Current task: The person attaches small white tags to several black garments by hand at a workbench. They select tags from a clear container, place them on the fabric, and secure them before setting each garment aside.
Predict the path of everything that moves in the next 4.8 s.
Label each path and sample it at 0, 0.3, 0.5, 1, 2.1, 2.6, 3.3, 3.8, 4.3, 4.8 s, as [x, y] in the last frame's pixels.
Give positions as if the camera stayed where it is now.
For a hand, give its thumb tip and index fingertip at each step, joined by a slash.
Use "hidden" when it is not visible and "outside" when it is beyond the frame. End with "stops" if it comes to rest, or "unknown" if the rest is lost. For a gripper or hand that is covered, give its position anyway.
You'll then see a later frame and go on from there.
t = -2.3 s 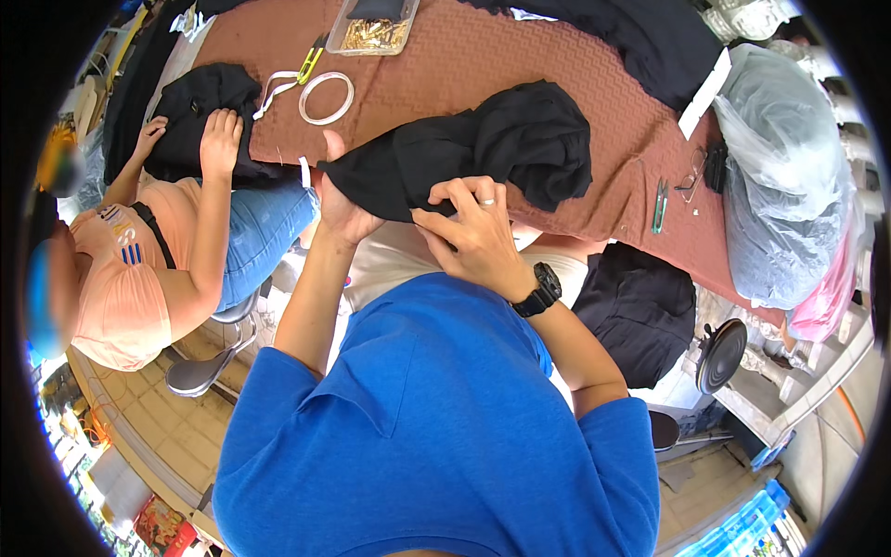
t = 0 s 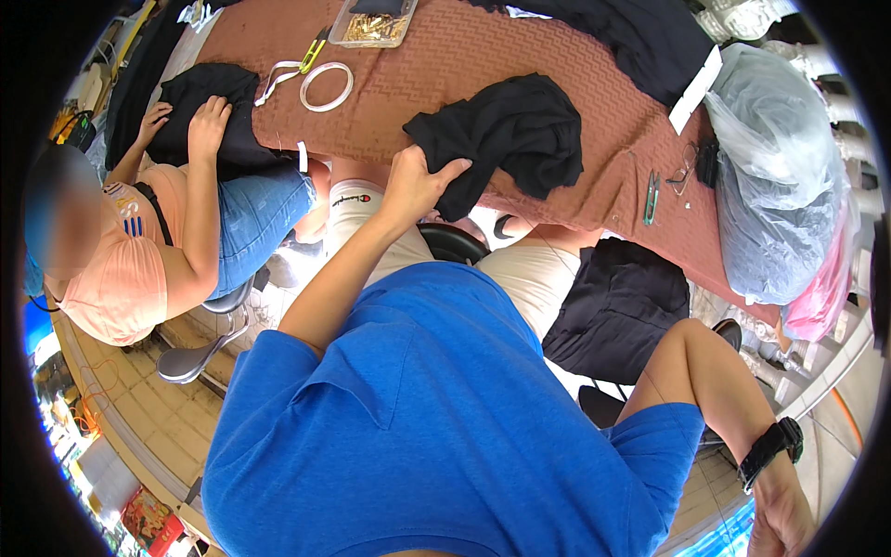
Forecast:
black garment: [498, 139] [495, 135] [500, 129] [501, 124] [516, 107] stops
sewing needle with black thread: hidden hidden hidden hidden [505, 124] [503, 107] stops
left hand: [465, 161]/[453, 151] [452, 109]/[457, 112] [448, 84]/[472, 94] [472, 65]/[490, 77] [496, 86]/[507, 93] [482, 88]/[511, 101] [480, 89]/[512, 101] [481, 89]/[513, 102] [480, 93]/[509, 108] [474, 96]/[506, 105]

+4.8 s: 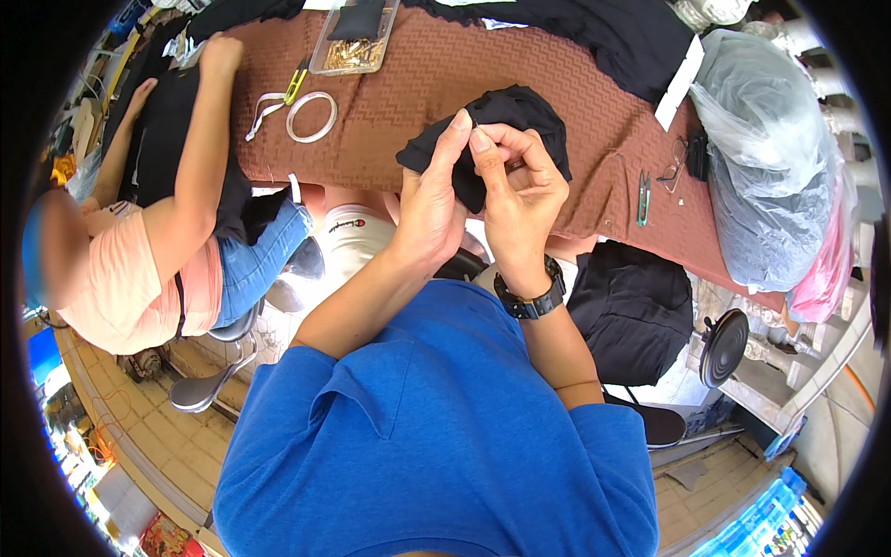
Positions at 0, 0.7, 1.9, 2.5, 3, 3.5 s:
black garment: [490, 125] [489, 132] [483, 143] [486, 148] [470, 142] [486, 129]
left hand: [449, 120]/[483, 125] [428, 117]/[478, 120] [473, 136]/[478, 123] [476, 139]/[479, 134] [458, 125]/[471, 129] [465, 127]/[478, 130]
right hand: [472, 142]/[477, 130] [484, 164]/[490, 148] [512, 135]/[513, 127] [512, 109]/[515, 108] [482, 143]/[489, 141] [471, 160]/[480, 156]

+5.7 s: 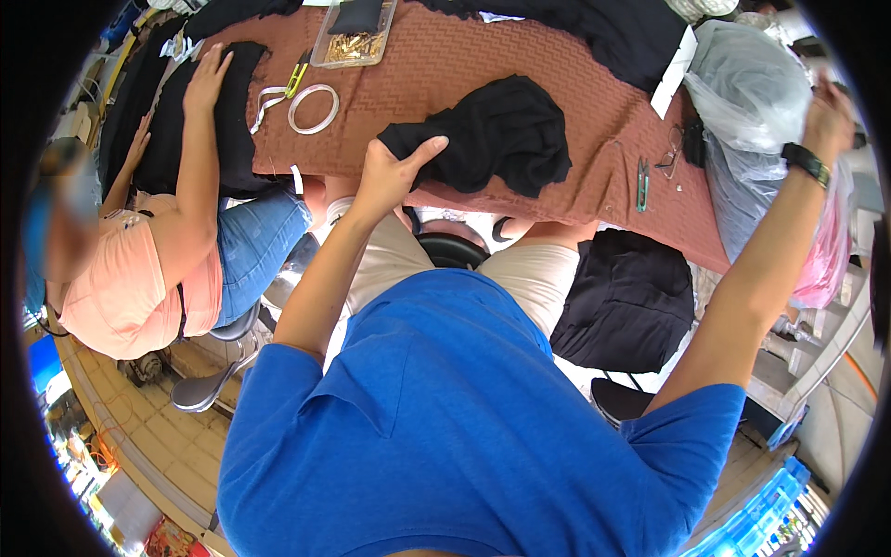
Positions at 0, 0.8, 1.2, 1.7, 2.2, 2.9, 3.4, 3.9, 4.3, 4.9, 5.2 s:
green thread snips: [642, 184] [642, 184] [642, 184] [642, 184] [646, 175] [439, 157] [430, 144] [429, 146] [428, 148] [579, 150] [645, 159]
left hand: [442, 143]/[441, 141] [457, 140]/[455, 138] [439, 128]/[438, 122] [460, 115]/[448, 105] [462, 110]/[451, 106] [419, 105]/[418, 113] [418, 108]/[422, 116] [416, 113]/[421, 120] [417, 115]/[424, 122] [440, 123]/[441, 128] [409, 123]/[407, 132]

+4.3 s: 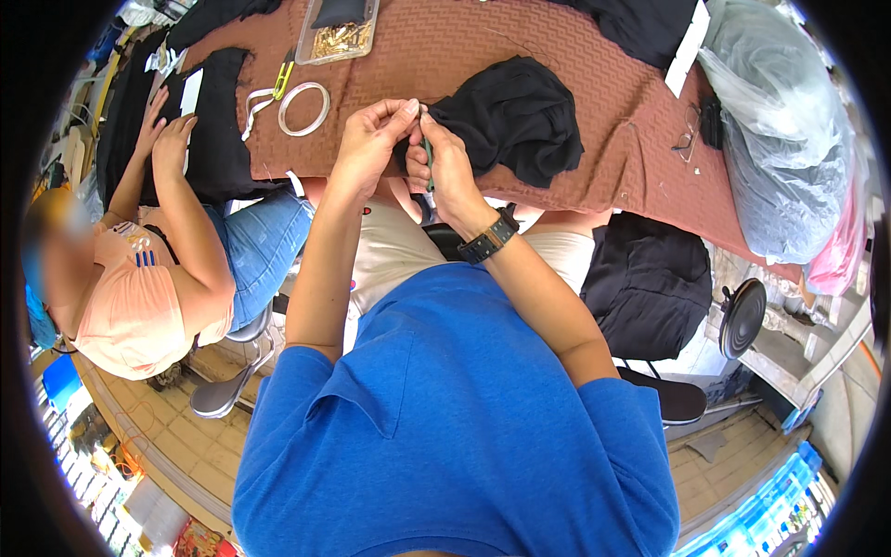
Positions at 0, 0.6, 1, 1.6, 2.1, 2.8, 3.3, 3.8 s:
green thread snips: [426, 148] [595, 142] [660, 149] stops
sewing needle with black thread: [420, 107] hidden hidden hidden hidden hidden [482, 172] [488, 161]
left hand: [415, 107]/[424, 113] [440, 116]/[441, 121] [403, 121]/[403, 131] [433, 111]/[437, 117] [154, 357]/[154, 335] [170, 371]/[143, 348] [470, 203]/[496, 152] [466, 187]/[473, 158]
right hand: [427, 116]/[415, 141] [613, 130]/[638, 111] [510, 136]/[506, 145] [540, 124]/[540, 129] [616, 115]/[612, 118] [650, 138]/[648, 143] [490, 190]/[486, 177] [494, 175]/[489, 164]

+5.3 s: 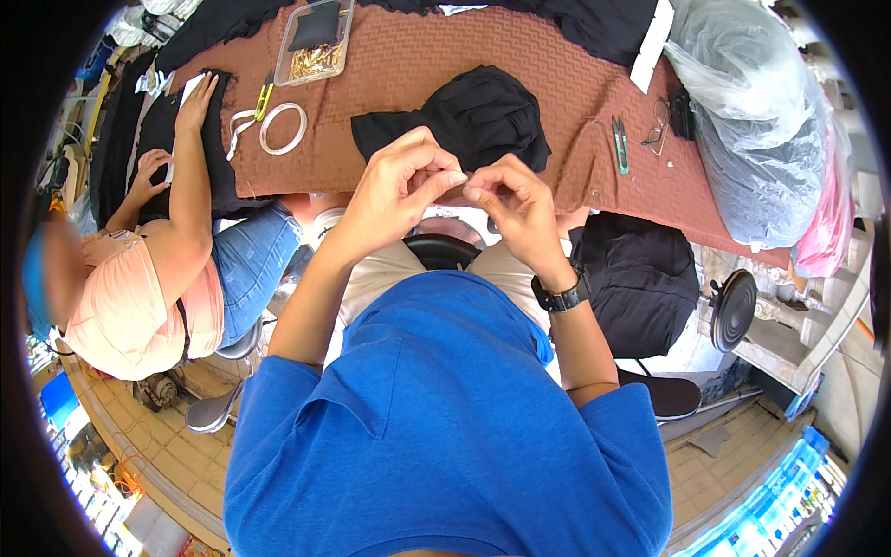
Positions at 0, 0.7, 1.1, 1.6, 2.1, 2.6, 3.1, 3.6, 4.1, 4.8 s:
left hand: [456, 177]/[452, 177] [463, 170]/[464, 163] [468, 185]/[465, 179] [405, 208]/[403, 205] [458, 287]/[464, 269] [435, 257]/[437, 232] [443, 258]/[452, 242] [382, 150]/[377, 136] [366, 150]/[361, 150] [356, 119]/[356, 123]
right hand: [469, 192]/[470, 188] [471, 177]/[471, 171] [489, 173]/[484, 172] [777, 278]/[777, 271] [749, 200]/[749, 197] [608, 111]/[604, 107] [606, 102]/[606, 97] [449, 154]/[451, 145] [536, 185]/[536, 173] [626, 277]/[640, 251]

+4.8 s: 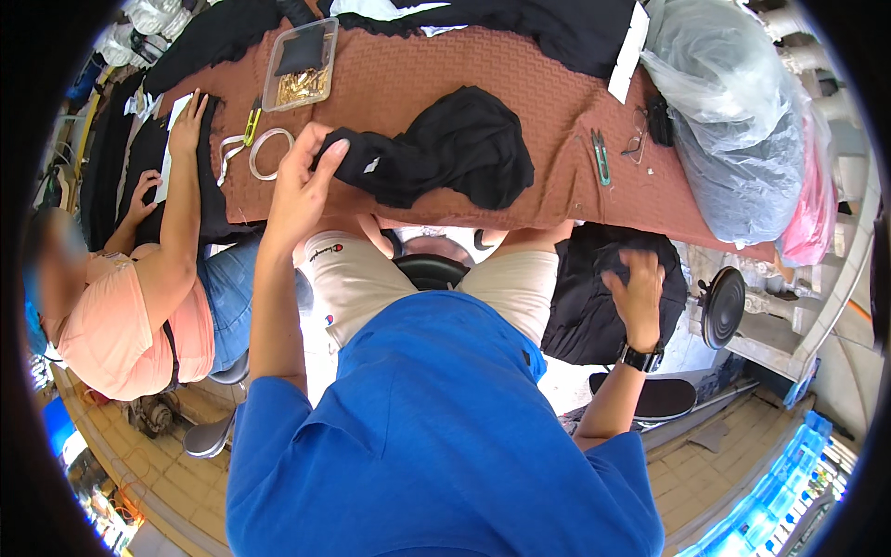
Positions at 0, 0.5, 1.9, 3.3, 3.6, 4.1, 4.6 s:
black garment: [439, 150] [441, 138] [479, 127] [428, 137] stops
small white tag: [372, 164] [449, 112] hidden [496, 141] stops
left hand: [343, 144]/[343, 148] [405, 182]/[400, 155] [227, 84]/[251, 84] [475, 153]/[480, 137] [487, 154]/[492, 123] [488, 157]/[493, 123] [489, 159]/[487, 142]
right hand: [612, 283]/[624, 257] [484, 91]/[474, 96] [709, 99]/[691, 66] [515, 143]/[514, 135] [504, 134]/[502, 128] [503, 140]/[506, 135] [501, 145]/[504, 140]

